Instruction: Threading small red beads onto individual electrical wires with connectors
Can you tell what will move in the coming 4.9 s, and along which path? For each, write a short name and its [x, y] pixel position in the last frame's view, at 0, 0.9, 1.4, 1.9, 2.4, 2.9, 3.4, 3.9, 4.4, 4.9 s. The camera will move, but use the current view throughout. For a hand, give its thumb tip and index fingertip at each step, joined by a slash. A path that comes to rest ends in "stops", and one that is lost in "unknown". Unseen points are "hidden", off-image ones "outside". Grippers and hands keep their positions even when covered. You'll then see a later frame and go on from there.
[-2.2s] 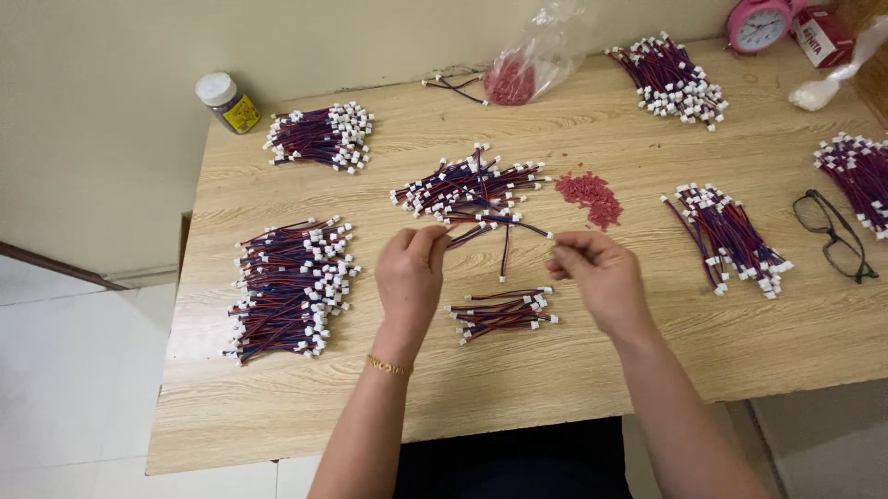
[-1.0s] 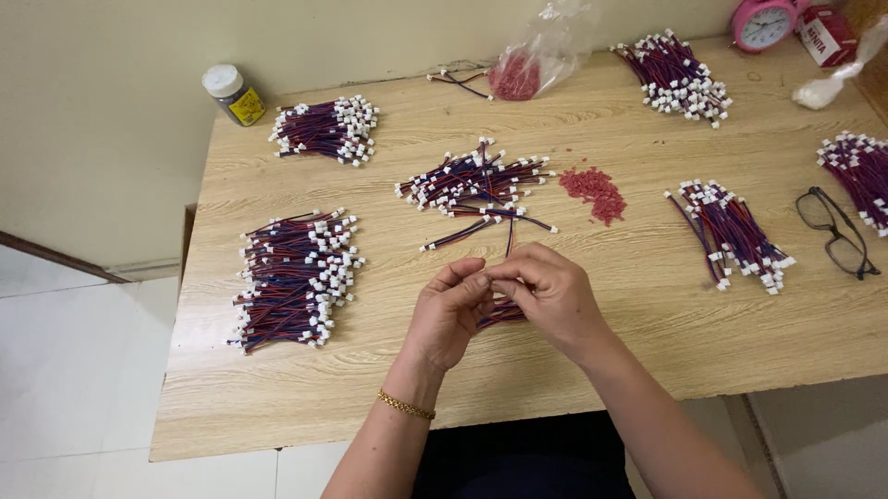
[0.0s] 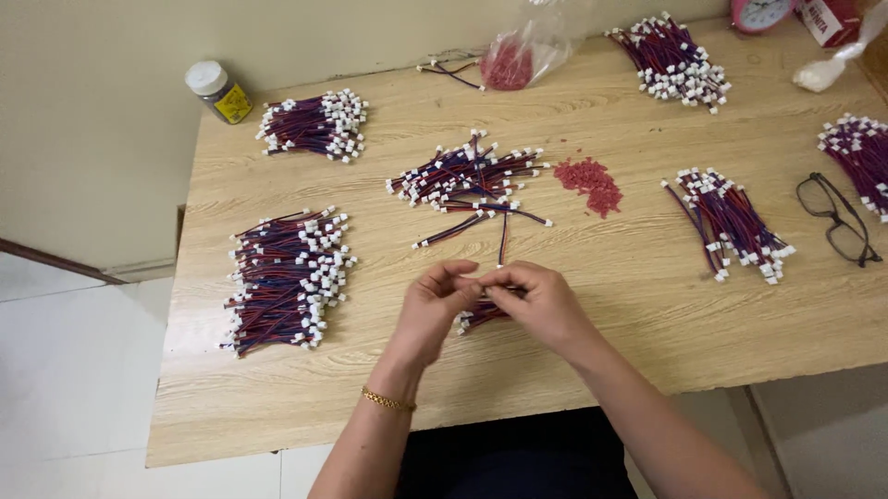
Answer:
red and blue wire with white connectors: [502, 237] [501, 237] [481, 222] [472, 227] [479, 273] [492, 284] [495, 287] [483, 287] [506, 283] [506, 283]
red and blue wire with white connectors: [520, 212] [520, 212] [520, 212] [520, 212] [520, 212] [520, 212] [520, 212] [520, 212] [521, 218] [514, 243]
left hand: [482, 291]/[474, 269] [498, 269]/[482, 264] [470, 232]/[462, 231] [435, 242]/[426, 237] [457, 264]/[460, 253] [466, 277]/[459, 264] [460, 281]/[450, 261] [458, 269]/[458, 256] [477, 218]/[478, 214] [482, 226]/[483, 220]
right hand: [490, 294]/[481, 283] [585, 220]/[590, 212] [559, 242]/[563, 234] [513, 257]/[509, 246] [476, 272]/[472, 264] [470, 283]/[463, 278] [472, 293]/[465, 282] [472, 288]/[467, 283] [606, 227]/[602, 212] [603, 236]/[604, 227]

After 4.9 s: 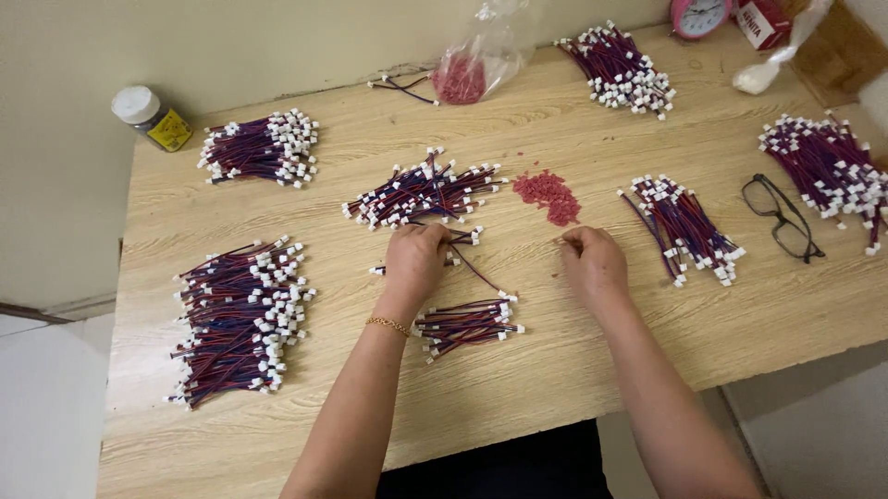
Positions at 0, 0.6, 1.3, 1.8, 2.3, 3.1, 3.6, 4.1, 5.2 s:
red and blue wire with white connectors: [476, 270] [458, 241] [439, 307] [458, 312] [452, 339] [464, 331] [472, 304] [468, 293] hidden
left hand: [446, 247]/[447, 240] [427, 276]/[426, 265] [421, 305]/[420, 293] [426, 313]/[417, 294] [421, 338]/[413, 310] [438, 340]/[433, 311] [436, 319]/[439, 311] [426, 306]/[430, 290] [387, 272]/[380, 265]
right hand: [566, 250]/[566, 240] [558, 276]/[558, 272] [441, 309]/[435, 304] [439, 317]/[429, 310] [423, 341]/[424, 339] [440, 350]/[433, 338] [519, 299]/[519, 290] [522, 302]/[519, 294] [514, 302]/[517, 293]

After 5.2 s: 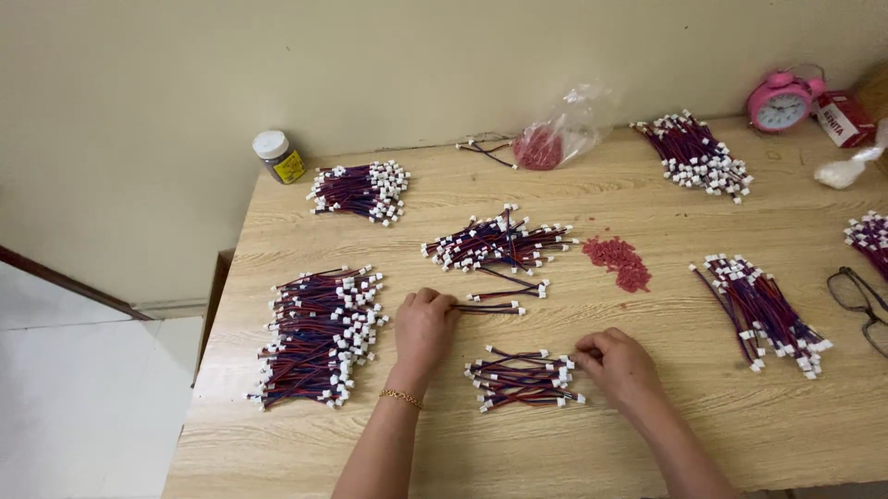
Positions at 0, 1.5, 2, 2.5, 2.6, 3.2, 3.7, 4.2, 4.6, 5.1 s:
red and blue wire with white connectors: [484, 309] [540, 334] [526, 354] [529, 361] [531, 361] [534, 362] [522, 357] [522, 357] hidden hidden
red and blue wire with white connectors: [480, 306] [480, 306] [480, 306] [480, 306] [480, 306] [480, 306] [480, 306] [482, 310] [515, 331] [550, 324]
left hand: [459, 308]/[453, 301] [495, 347]/[493, 335] [501, 356]/[493, 335] [501, 359]/[493, 335] [502, 360]/[494, 332] [515, 364]/[509, 339] [466, 333]/[462, 319] [452, 320]/[450, 317] [481, 328]/[482, 322] [500, 325]/[495, 308]
right hand: [575, 357]/[579, 349] [511, 347]/[507, 338] [506, 357]/[503, 348] [511, 369]/[509, 360] [516, 373]/[509, 363] [525, 372]/[519, 360] [622, 312]/[629, 304] [629, 310]/[634, 317] [552, 337]/[548, 329] [519, 334]/[515, 320]

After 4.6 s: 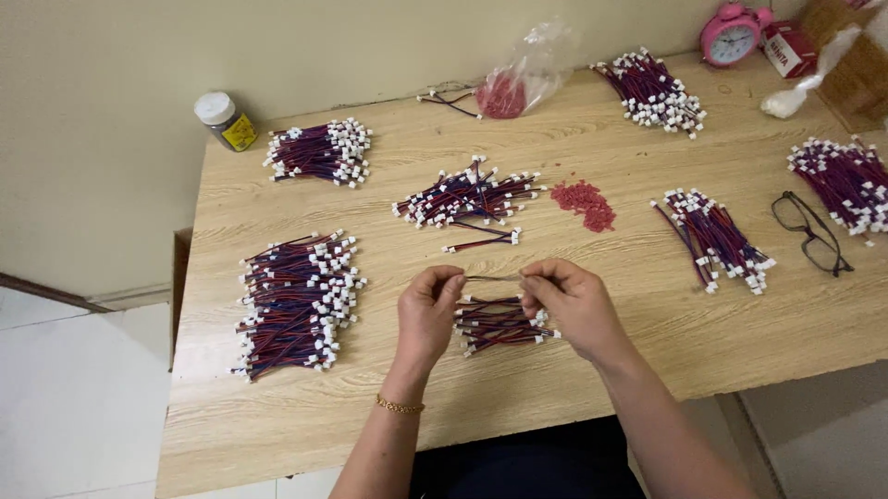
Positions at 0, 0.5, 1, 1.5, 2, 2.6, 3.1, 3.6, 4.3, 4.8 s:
red and blue wire with white connectors: [491, 279] [524, 268] [498, 277] [508, 280] [510, 283] [509, 284] [507, 286] [503, 295] [515, 286] [515, 286]
left hand: [458, 279]/[459, 273] [477, 273]/[471, 259] [476, 276]/[468, 256] [477, 279]/[469, 253] [484, 286]/[475, 256] [476, 288]/[471, 257] [478, 287]/[474, 257] [480, 304]/[479, 272] [442, 250]/[441, 245] [449, 256]/[453, 244]
right hand: [527, 280]/[523, 274] [495, 279]/[491, 266] [481, 275]/[478, 270] [482, 284]/[482, 276] [488, 289]/[487, 282] [484, 286]/[482, 284] [483, 290]/[481, 285] [488, 308]/[480, 301] [599, 236]/[592, 224] [592, 254]/[588, 242]

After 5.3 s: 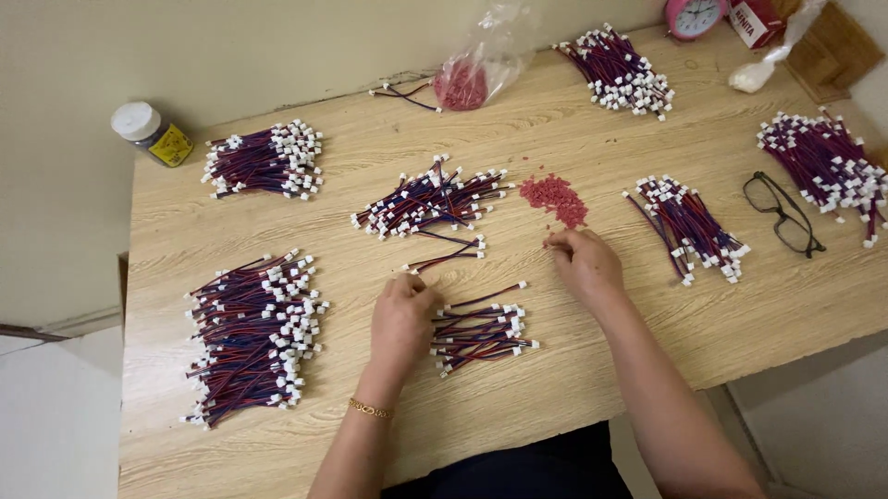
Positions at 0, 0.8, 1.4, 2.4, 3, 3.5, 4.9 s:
red and blue wire with white connectors: [444, 258] [441, 260] [437, 255] [415, 282] [430, 294] [442, 302] [457, 302]
left hand: [436, 303]/[441, 305] [419, 280]/[410, 274] [416, 273]/[413, 268] [407, 280]/[396, 268] [414, 290]/[401, 270] [421, 297]/[409, 272] [441, 281]/[443, 279]
right hand: [556, 258]/[551, 245] [555, 259]/[552, 249] [565, 250]/[566, 241] [443, 285]/[435, 277] [422, 289]/[418, 283] [435, 300]/[427, 294] [478, 307]/[482, 303]

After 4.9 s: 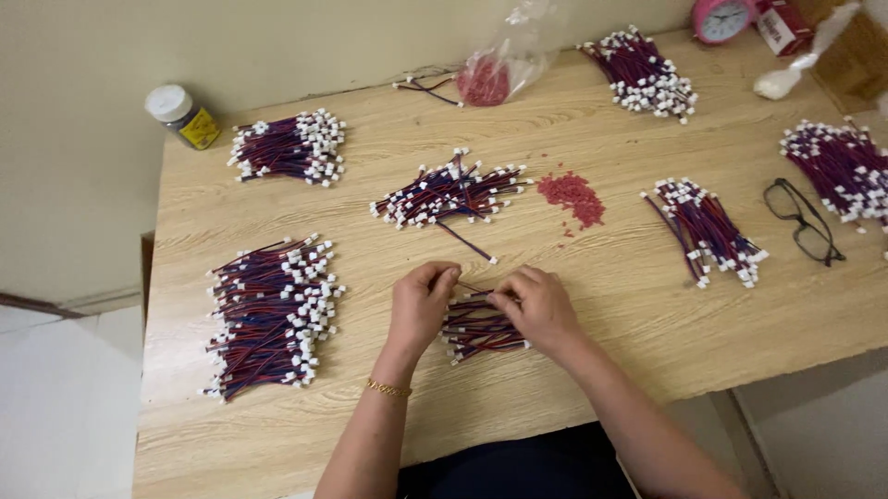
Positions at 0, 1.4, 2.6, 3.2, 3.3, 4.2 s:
left hand: [458, 271]/[460, 270] [435, 276]/[432, 268] [450, 283]/[442, 259] [456, 303]/[447, 266] [460, 297]/[450, 258] [435, 254]/[436, 246]
right hand: [494, 299]/[498, 296] [456, 285]/[449, 279] [455, 290]/[452, 284] [462, 309]/[456, 299] [465, 304]/[459, 298] [564, 220]/[568, 226]

